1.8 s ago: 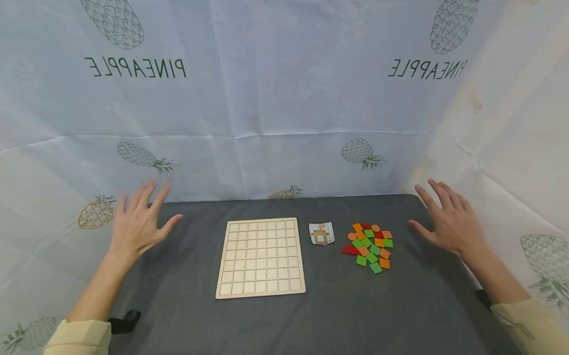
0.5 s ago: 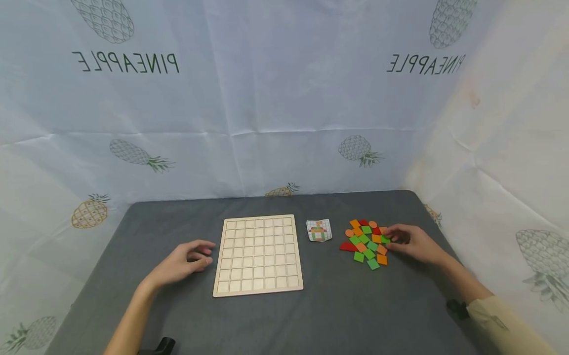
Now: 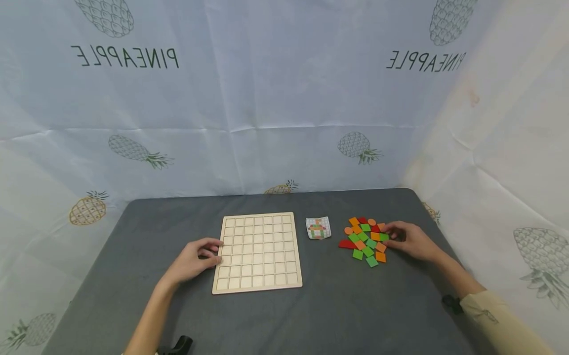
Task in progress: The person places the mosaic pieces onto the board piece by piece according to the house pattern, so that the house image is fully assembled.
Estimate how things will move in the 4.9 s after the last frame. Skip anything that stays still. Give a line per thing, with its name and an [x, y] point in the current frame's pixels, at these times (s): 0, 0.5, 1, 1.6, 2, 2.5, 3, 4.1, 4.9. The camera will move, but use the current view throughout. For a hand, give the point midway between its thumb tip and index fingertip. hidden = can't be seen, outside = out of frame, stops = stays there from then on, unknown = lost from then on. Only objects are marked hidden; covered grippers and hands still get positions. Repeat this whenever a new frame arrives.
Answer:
green square tile: [384, 238] [385, 238] [387, 234] [360, 227] [329, 226] [296, 231] [269, 236] [236, 256] [235, 260]
right hand: [386, 241] [387, 241] [389, 237] [360, 230] [329, 231] [294, 234] [267, 241] [231, 261] [233, 264]

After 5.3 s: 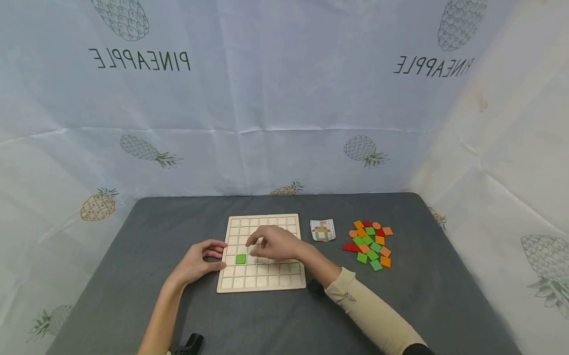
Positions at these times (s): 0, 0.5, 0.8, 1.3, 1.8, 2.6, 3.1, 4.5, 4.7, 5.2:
green square tile: [370, 231] [370, 231] [370, 231] [370, 231] [370, 231] [370, 232] [370, 232] [311, 233] [298, 238] [263, 251]
right hand: [248, 253] [280, 240] [310, 231] [347, 231] [369, 233] [372, 234] [371, 234] [309, 239] [295, 243] [260, 255]

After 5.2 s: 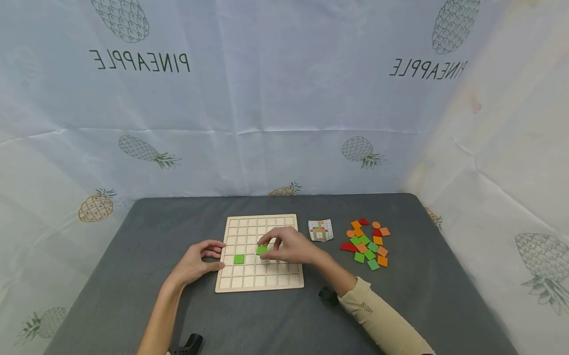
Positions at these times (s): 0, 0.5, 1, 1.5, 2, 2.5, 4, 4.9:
green square tile: [261, 250] [240, 266] [238, 270] stops
green square tile: [359, 257] [359, 257] [359, 257] [359, 257] [359, 257] hidden [356, 258] [307, 250]
right hand: [258, 255] [236, 271] [233, 277] [239, 274] [265, 263] [321, 253] [356, 262] [307, 256]

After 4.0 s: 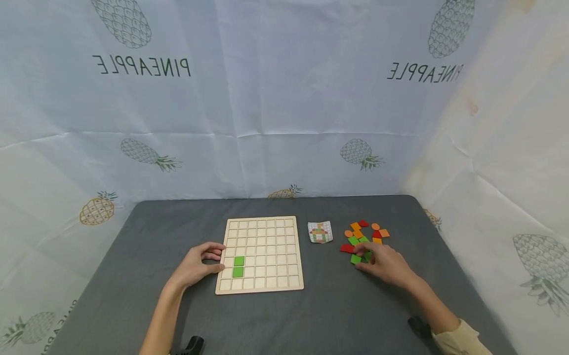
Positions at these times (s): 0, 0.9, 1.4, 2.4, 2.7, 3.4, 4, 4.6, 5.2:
green square tile: [356, 259] [307, 251] [275, 262] [237, 283] stops
right hand: [356, 264] [306, 258] [272, 267] [233, 291] [233, 293] [233, 295] [261, 275] [308, 260] [351, 264]

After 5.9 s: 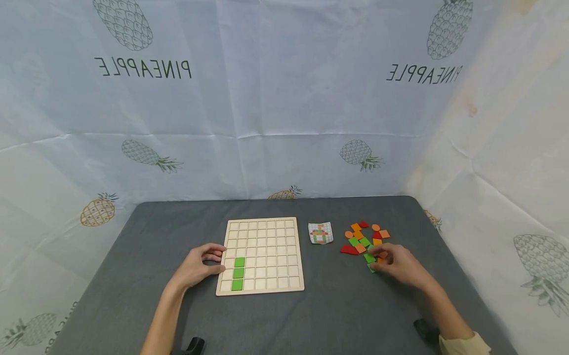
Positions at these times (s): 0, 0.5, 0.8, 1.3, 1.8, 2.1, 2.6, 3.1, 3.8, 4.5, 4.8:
orange square tile: [381, 262] [384, 264] [384, 265] [368, 259] [332, 259] [309, 259] [277, 272] [253, 282] [249, 284] stops
right hand: [371, 265] [384, 268] [385, 270] [369, 263] [331, 263] [309, 265] [275, 277] [251, 286] [246, 289] [253, 282] [266, 272]

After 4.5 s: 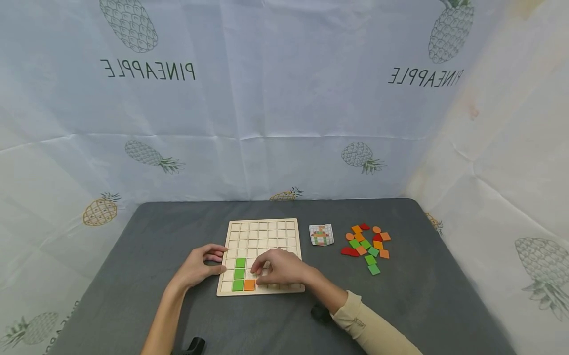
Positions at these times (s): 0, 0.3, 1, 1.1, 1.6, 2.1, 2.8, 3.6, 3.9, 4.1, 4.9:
orange square tile: [359, 237] [359, 237] [359, 237] [359, 237] [359, 237] [358, 236] [359, 236] [342, 234] [331, 236] [321, 236] [282, 254]
right hand: [254, 283] [267, 273] [327, 244] [336, 241] [359, 239] [360, 239] [361, 239] [341, 237] [330, 240] [320, 241] [280, 259]

